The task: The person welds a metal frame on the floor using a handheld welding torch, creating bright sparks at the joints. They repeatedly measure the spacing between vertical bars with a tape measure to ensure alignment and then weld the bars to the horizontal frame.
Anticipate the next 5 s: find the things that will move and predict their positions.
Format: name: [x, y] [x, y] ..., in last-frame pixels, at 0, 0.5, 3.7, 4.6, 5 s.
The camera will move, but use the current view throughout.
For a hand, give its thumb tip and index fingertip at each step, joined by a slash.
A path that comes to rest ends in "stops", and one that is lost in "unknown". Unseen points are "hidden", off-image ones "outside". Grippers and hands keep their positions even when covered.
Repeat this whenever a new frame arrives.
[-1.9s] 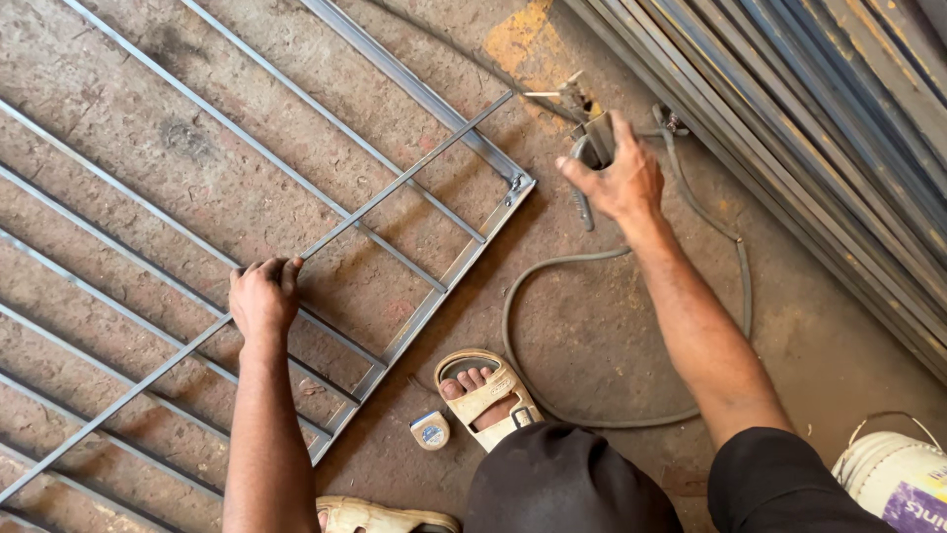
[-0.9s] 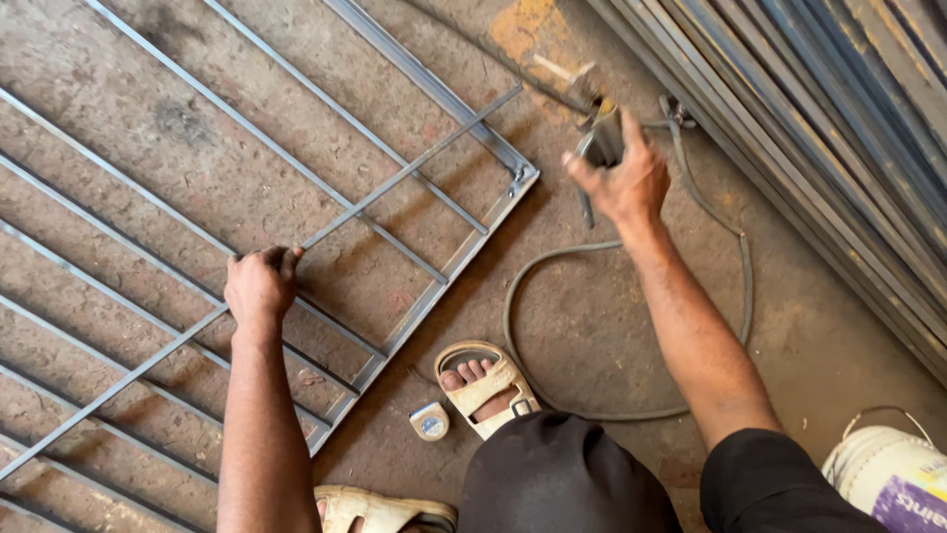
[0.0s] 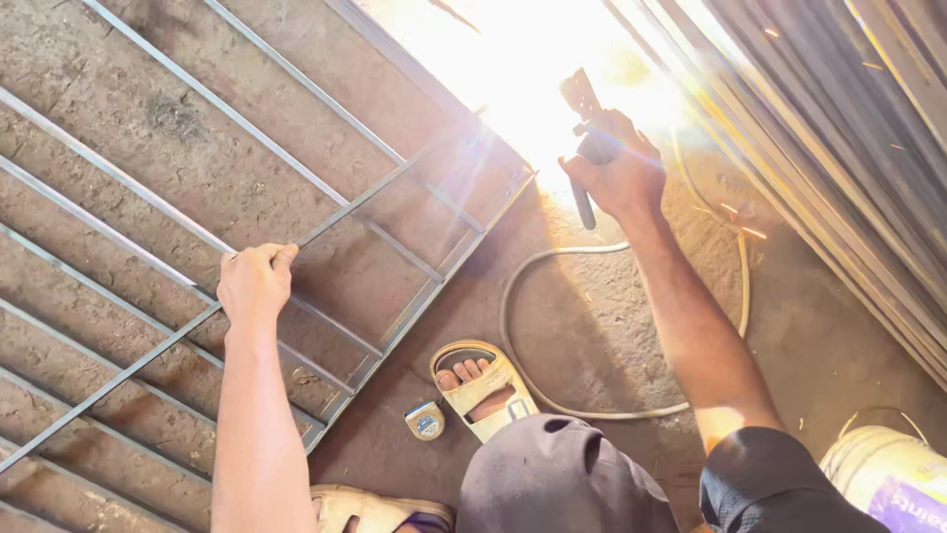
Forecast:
welding electrode holder: [595, 130] [591, 130] [420, 408] [418, 413] [426, 381]
long square steel rod: [259, 274] [269, 277] [260, 329] stops
long square steel rod: [148, 256] [148, 256] [193, 492] [210, 482] [209, 480]
left hand: [292, 249]/[284, 253] [304, 251]/[291, 259] [267, 297]/[257, 300] [272, 293]/[262, 294] [275, 292]/[264, 295]
right hand: [569, 165]/[589, 137] [561, 161]/[589, 140] [450, 442]/[394, 388] [448, 446]/[390, 396] [436, 425]/[406, 356]

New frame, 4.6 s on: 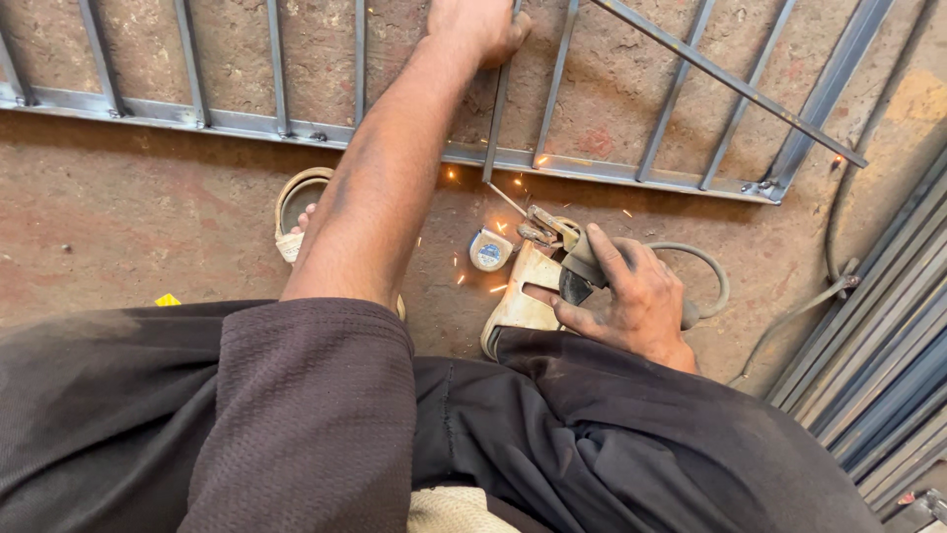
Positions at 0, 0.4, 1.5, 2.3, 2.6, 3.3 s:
welding electrode holder: [586, 261] [609, 249] [585, 271] [594, 273] [588, 270] [577, 259]
right hand: [560, 304]/[594, 226] [574, 282]/[606, 215] [560, 305]/[581, 239] [566, 307]/[602, 238] [567, 309]/[595, 236] [547, 298]/[573, 231]

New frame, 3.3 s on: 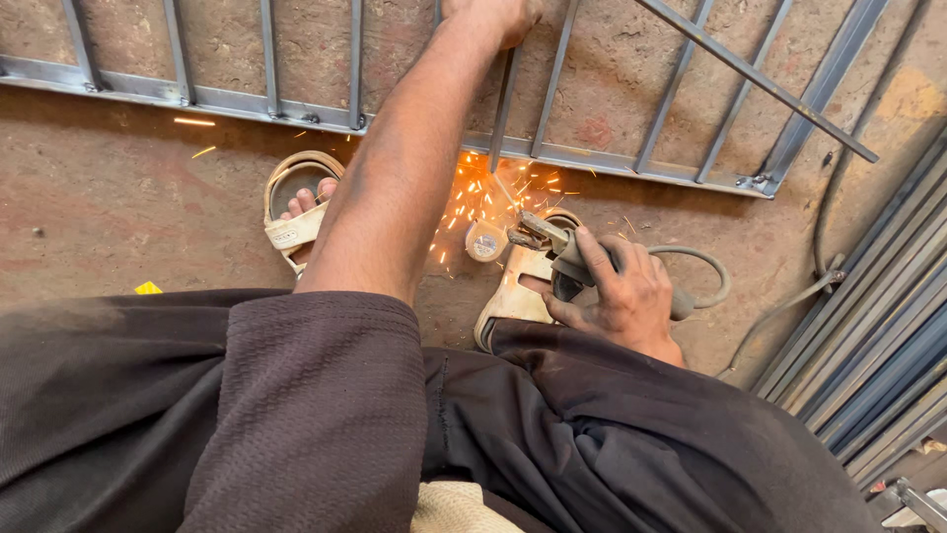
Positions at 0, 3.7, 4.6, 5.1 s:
welding electrode holder: [580, 259] [573, 265] [560, 249] [580, 262]
right hand: [548, 297]/[579, 231] [553, 301]/[564, 239] [528, 285]/[552, 221] [555, 297]/[579, 233]

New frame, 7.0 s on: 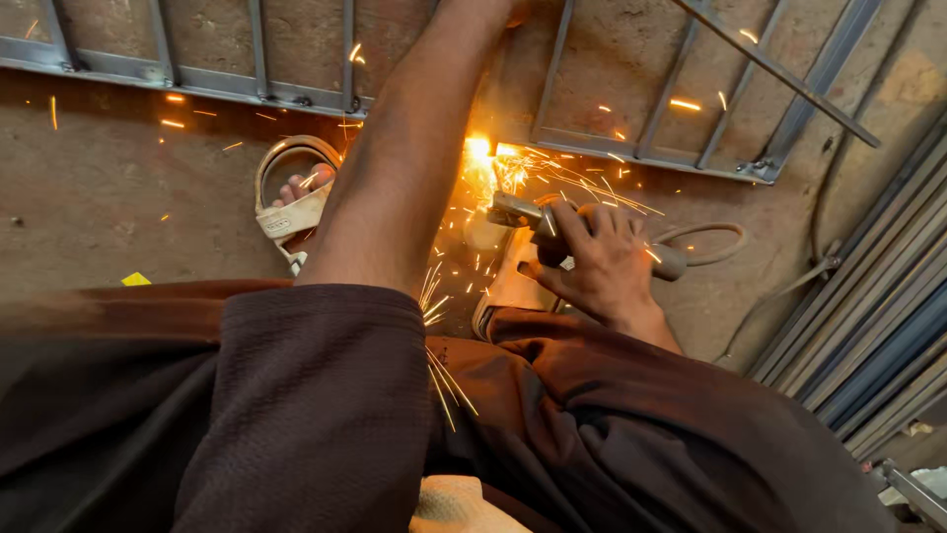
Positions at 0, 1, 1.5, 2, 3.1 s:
welding electrode holder: [562, 232] [589, 253] [574, 249] [600, 263] [637, 272]
long square steel rod: [499, 74] hidden hidden hidden outside
right hand: [533, 270]/[556, 207] [565, 291]/[593, 222] [539, 282]/[566, 216] [569, 301]/[606, 234] [587, 297]/[646, 238]

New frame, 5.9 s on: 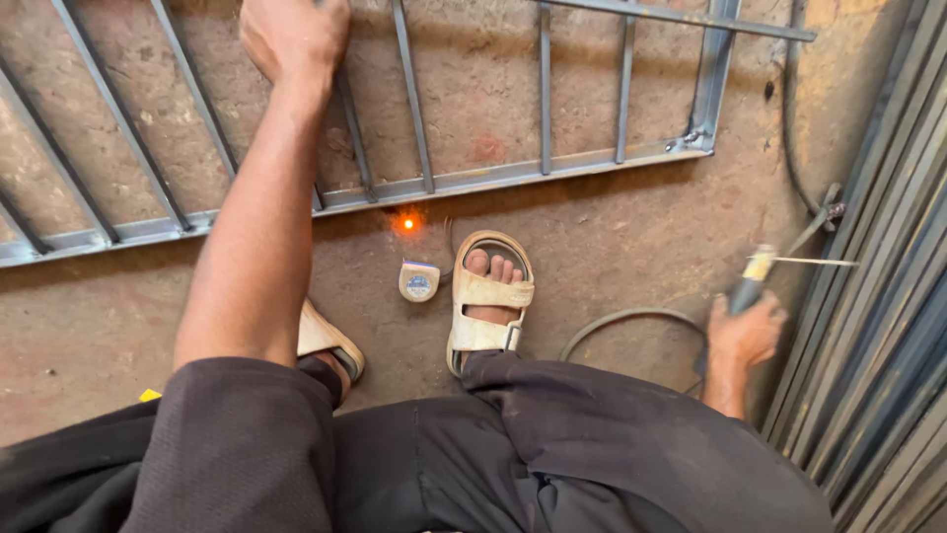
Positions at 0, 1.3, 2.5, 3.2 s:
welding electrode holder: [744, 293] [745, 257] stops
right hand: [717, 301]/[766, 296] [604, 222]/[635, 193] outside outside

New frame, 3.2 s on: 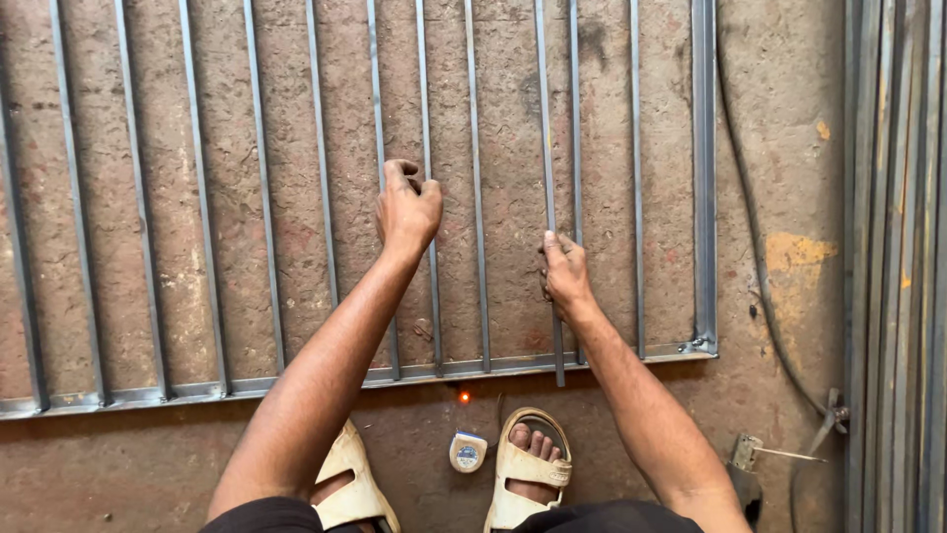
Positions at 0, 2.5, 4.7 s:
long square steel rod: [549, 185] [526, 248] [526, 248]
small tape measure: [468, 452] [581, 319] [498, 301]
left hand: [429, 182]/[408, 169] [575, 207]/[564, 218] unknown
right hand: [548, 233]/[540, 250] [595, 316]/[578, 299] [488, 307]/[503, 300]

